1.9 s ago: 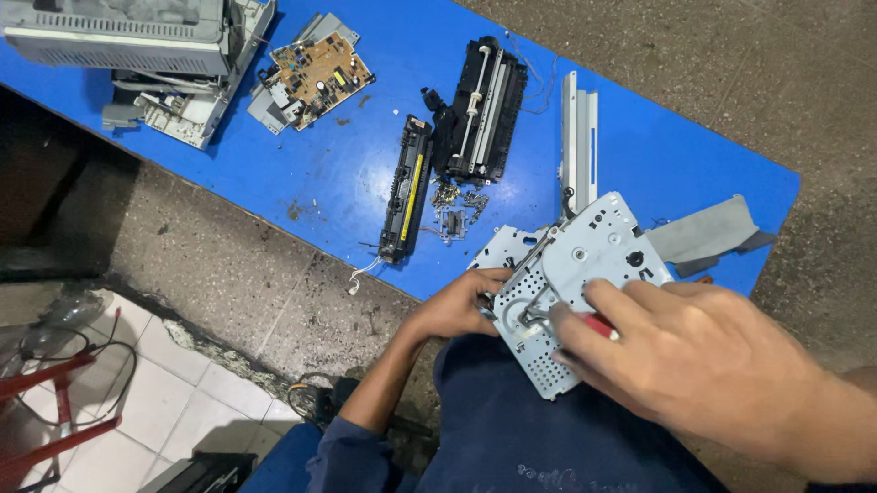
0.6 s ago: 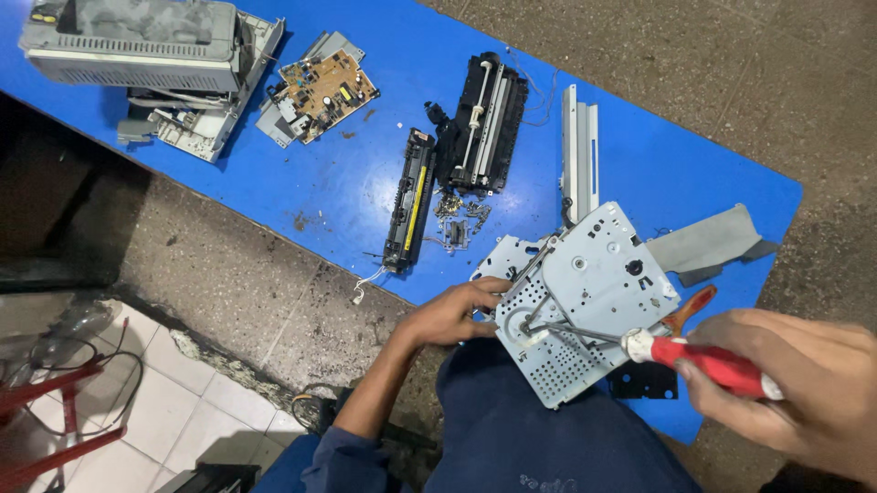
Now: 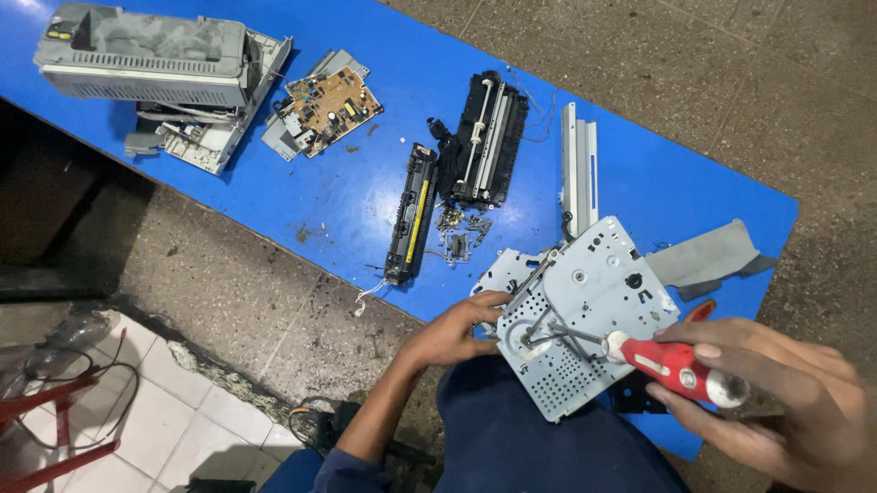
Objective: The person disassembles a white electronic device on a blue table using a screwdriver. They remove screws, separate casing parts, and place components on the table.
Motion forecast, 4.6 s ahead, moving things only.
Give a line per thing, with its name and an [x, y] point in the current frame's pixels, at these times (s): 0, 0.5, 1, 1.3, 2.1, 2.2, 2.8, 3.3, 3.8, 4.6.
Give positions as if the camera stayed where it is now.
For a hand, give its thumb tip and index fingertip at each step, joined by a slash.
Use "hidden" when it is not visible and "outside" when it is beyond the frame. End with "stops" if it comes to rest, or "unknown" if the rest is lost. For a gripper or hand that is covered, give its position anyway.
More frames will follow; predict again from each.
red and white screwdriver: [636, 353] [615, 353] [599, 351] [605, 358] [568, 368] [569, 377] [572, 380] [582, 334] [651, 348] [663, 348]
left hand: [504, 351]/[524, 317] [509, 354]/[529, 322] [506, 355]/[531, 323] [507, 355]/[533, 322] [482, 311]/[491, 273] [483, 307]/[491, 273] [544, 348]/[532, 322] [543, 335]/[520, 308] [534, 350]/[535, 333] [541, 328]/[537, 334]
right hand: [663, 396]/[704, 333] [634, 392]/[642, 347] [615, 386]/[622, 338] [607, 379]/[645, 343] [627, 467]/[592, 417] [602, 429]/[568, 395] [538, 431]/[531, 385] [543, 366]/[542, 323] [706, 371]/[738, 342] [711, 362]/[738, 336]

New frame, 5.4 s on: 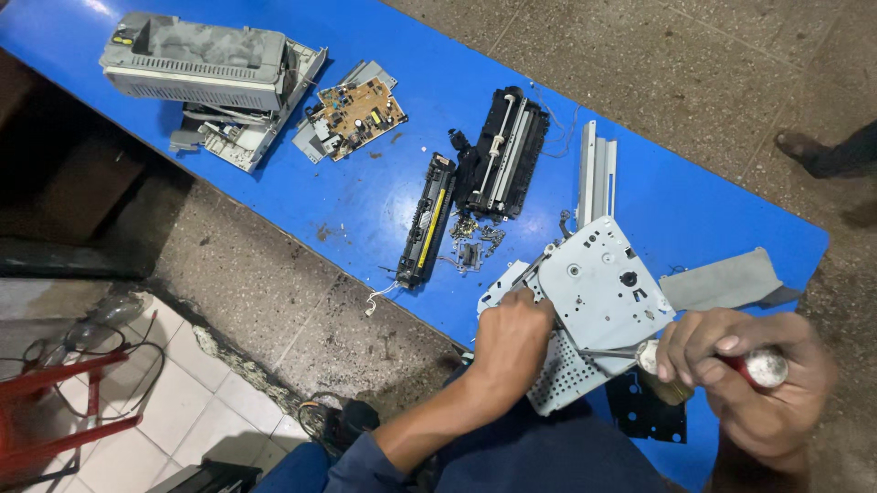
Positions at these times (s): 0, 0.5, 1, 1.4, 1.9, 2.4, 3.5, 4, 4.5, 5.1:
red and white screwdriver: [658, 357] [665, 364] [668, 367] [666, 374] [669, 388] [667, 385] [715, 359] [691, 347] [691, 345] [689, 358]
left hand: [536, 330]/[538, 319] [533, 347]/[539, 338] [538, 354]/[533, 348] [538, 354]/[536, 350] [454, 285]/[450, 283] [453, 244]/[454, 248] [464, 260]/[465, 250] [476, 272]/[476, 254] [489, 252]/[488, 250] [491, 250]/[489, 252]
right hand: [710, 367]/[729, 342] [717, 358]/[736, 340] [720, 372]/[740, 354] [720, 385]/[738, 369] [665, 418]/[706, 353] [663, 412]/[704, 359] [780, 386]/[778, 360] [734, 363]/[798, 335] [731, 360]/[797, 335] [725, 365]/[805, 344]

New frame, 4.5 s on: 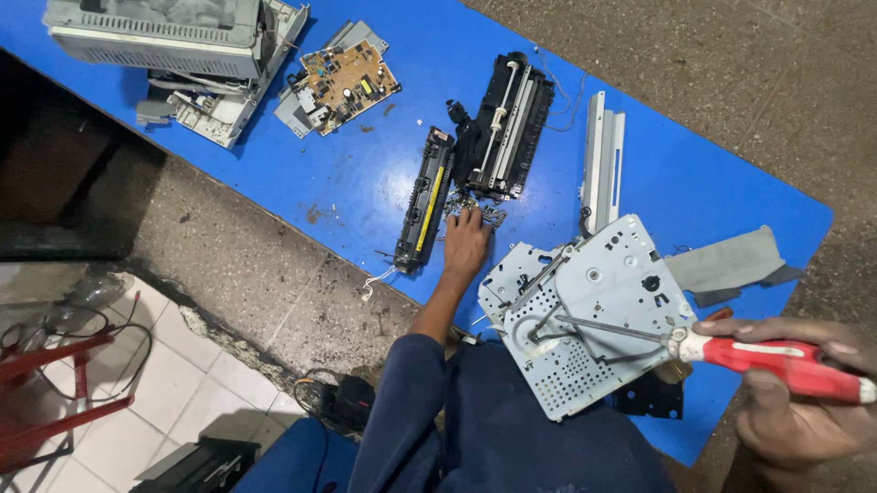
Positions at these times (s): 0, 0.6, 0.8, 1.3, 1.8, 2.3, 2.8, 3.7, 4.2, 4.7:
red and white screwdriver: [710, 349] [710, 366] [709, 370] [723, 371] [729, 398] [737, 383] [696, 399] [633, 392] stops
small screw: hidden hidden hidden [506, 296] [522, 332] [528, 329] [535, 356] [540, 367] stops
left hand: [485, 234]/[484, 232] [487, 231]/[485, 233] [481, 228]/[479, 228] [501, 288]/[500, 277] [517, 334]/[521, 324] [523, 333]/[528, 318] [505, 311]/[504, 284] [514, 314]/[527, 308] [503, 337]/[524, 315] [505, 349]/[526, 319]
right hand: [754, 368]/[825, 344] [750, 375]/[839, 358] [744, 378]/[826, 352] [785, 400]/[874, 376] [790, 430]/[858, 414] [790, 410]/outside [835, 445]/[738, 368] [610, 396]/[717, 416] [611, 394]/[709, 416] [604, 397]/[710, 417]

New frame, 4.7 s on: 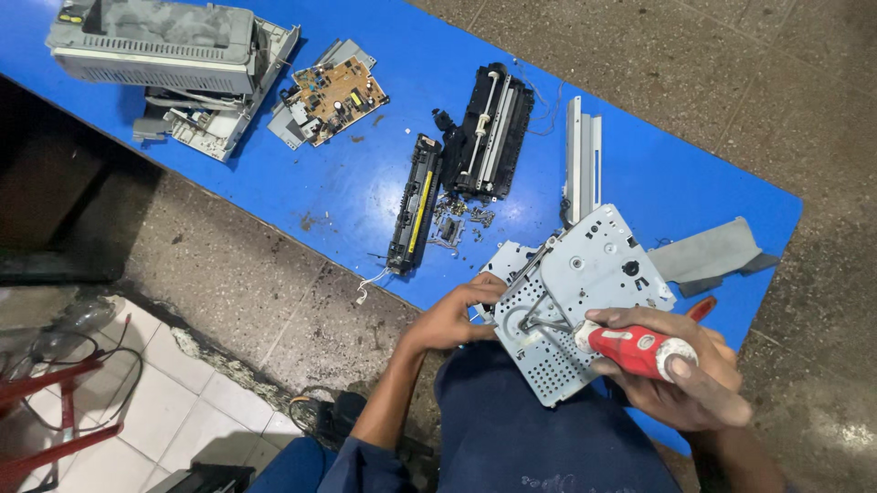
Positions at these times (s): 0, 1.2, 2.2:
red and white screwdriver: [608, 341] [640, 345] [667, 350]
left hand: [497, 337]/[516, 307] [485, 315]/[485, 264] [532, 329]/[535, 310]
right hand: [586, 355]/[674, 348] [723, 368]/[655, 326] [818, 369]/[705, 329]

